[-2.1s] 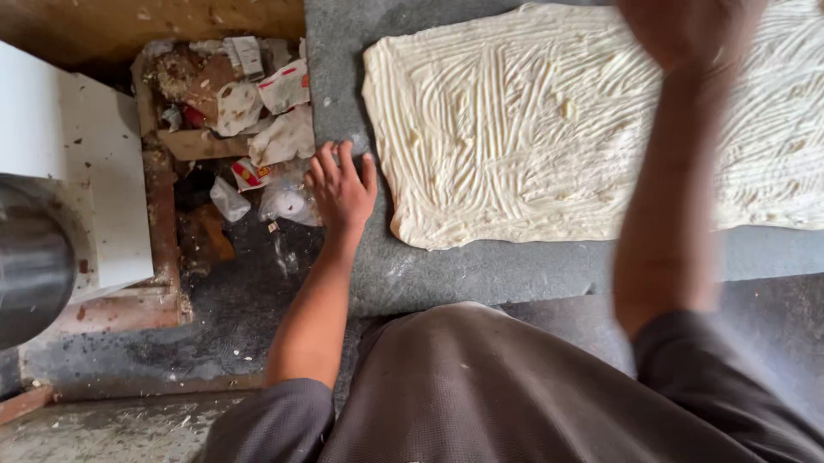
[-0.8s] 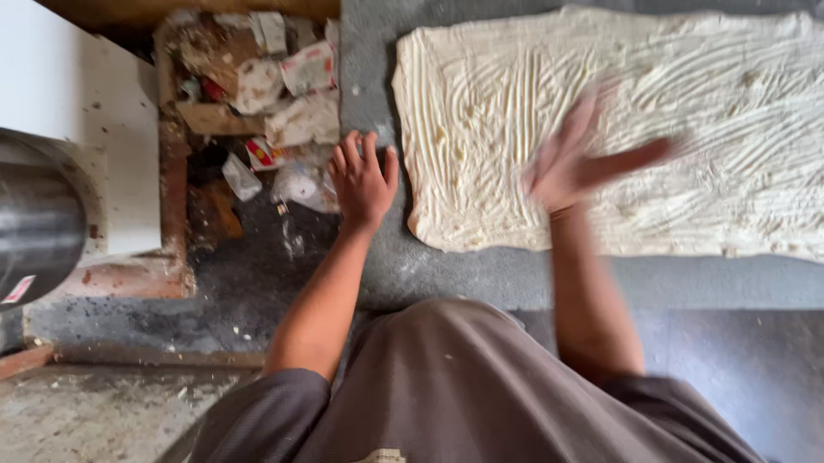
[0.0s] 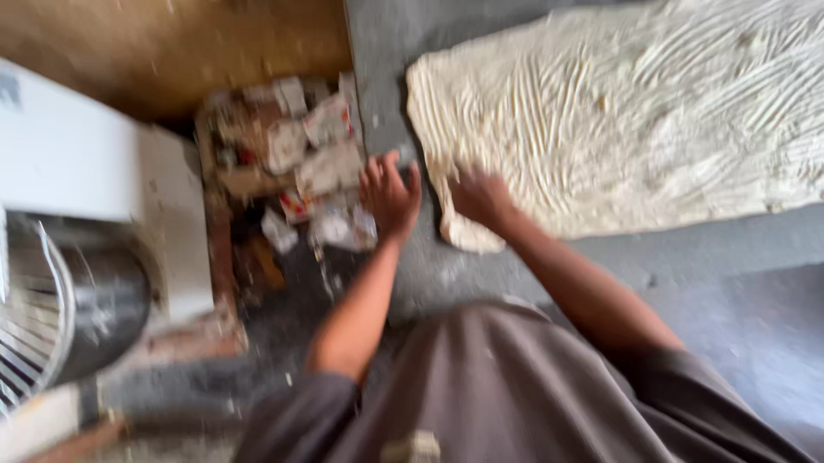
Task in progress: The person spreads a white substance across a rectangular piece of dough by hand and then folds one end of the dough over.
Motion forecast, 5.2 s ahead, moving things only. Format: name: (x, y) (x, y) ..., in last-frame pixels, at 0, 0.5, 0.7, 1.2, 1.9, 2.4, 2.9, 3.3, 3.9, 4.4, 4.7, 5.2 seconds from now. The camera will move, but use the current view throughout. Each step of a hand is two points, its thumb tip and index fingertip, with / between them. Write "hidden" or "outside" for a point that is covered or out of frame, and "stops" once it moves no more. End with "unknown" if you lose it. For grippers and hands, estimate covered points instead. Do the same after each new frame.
rectangular sheet of buttered dough: (631, 118) (656, 142) (676, 139) (742, 139) (776, 76) (756, 77) (755, 96) (757, 135) (775, 125) (779, 137) (772, 134) (754, 127)
left hand: (414, 175)/(395, 162) (438, 85)/(417, 94) (439, 91)/(426, 110) (484, 34)/(468, 30) (518, 77)/(504, 37) (516, 64)/(503, 47) (559, 219)/(530, 177) (569, 237)/(537, 186) (565, 264)/(550, 194) (558, 261)/(544, 194) (560, 252)/(544, 191) (554, 232)/(529, 181)
right hand: (460, 203)/(455, 186) (449, 248)/(452, 232) (460, 227)/(461, 229) (518, 232)/(530, 224) (578, 80)/(604, 51) (546, 51)/(557, 44) (584, 208)/(603, 183) (579, 178)/(591, 178) (592, 191)/(613, 179) (589, 209)/(611, 181) (596, 214)/(613, 179) (597, 218)/(610, 198)

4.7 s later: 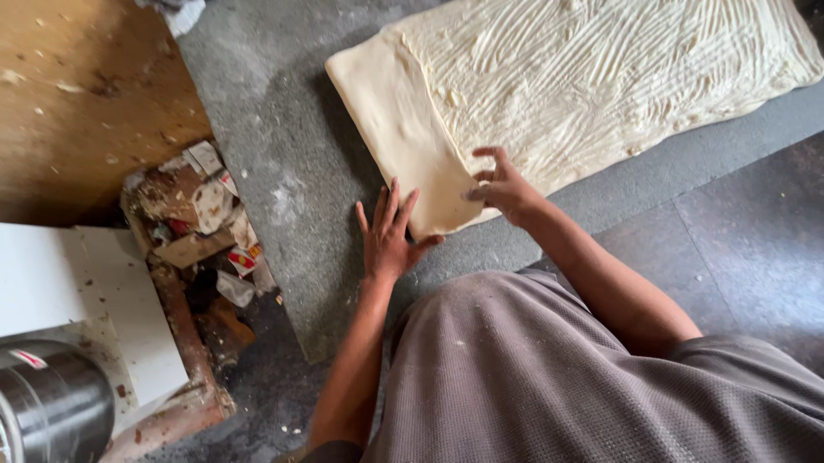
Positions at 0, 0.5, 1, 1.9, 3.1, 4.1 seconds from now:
rectangular sheet of buttered dough: (573, 80) (560, 79) (563, 78) (555, 83) stops
left hand: (445, 242)/(414, 190) (430, 226)/(394, 186) (377, 189)/(352, 175) (380, 186)/(356, 175) (391, 190)/(368, 180) (390, 183)/(368, 172)
right hand: (468, 195)/(478, 157) (474, 198)/(481, 175) (452, 169)/(464, 157) outside (405, 49)/(391, 66) (442, 140)/(421, 117)

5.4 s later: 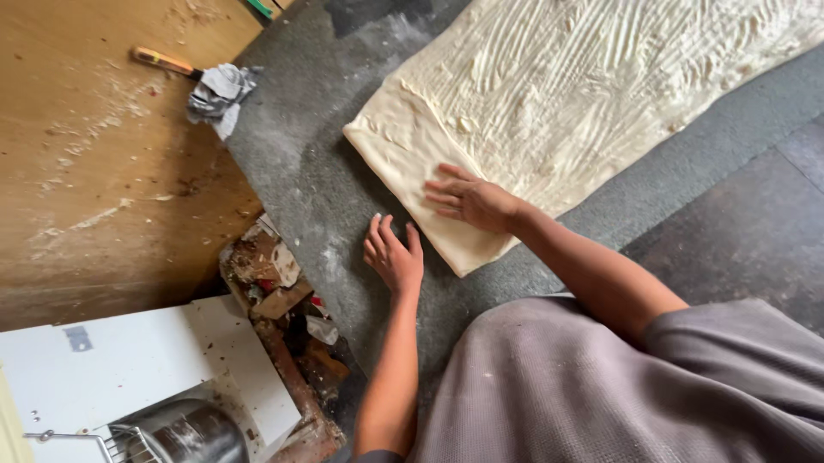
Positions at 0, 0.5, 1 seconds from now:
rectangular sheet of buttered dough: (579, 90) (579, 90) (597, 78)
left hand: (409, 227)/(389, 219) (389, 168)/(368, 170) (401, 138)/(379, 155)
right hand: (445, 169)/(427, 156) (448, 275)/(438, 242) (459, 264)/(443, 246)

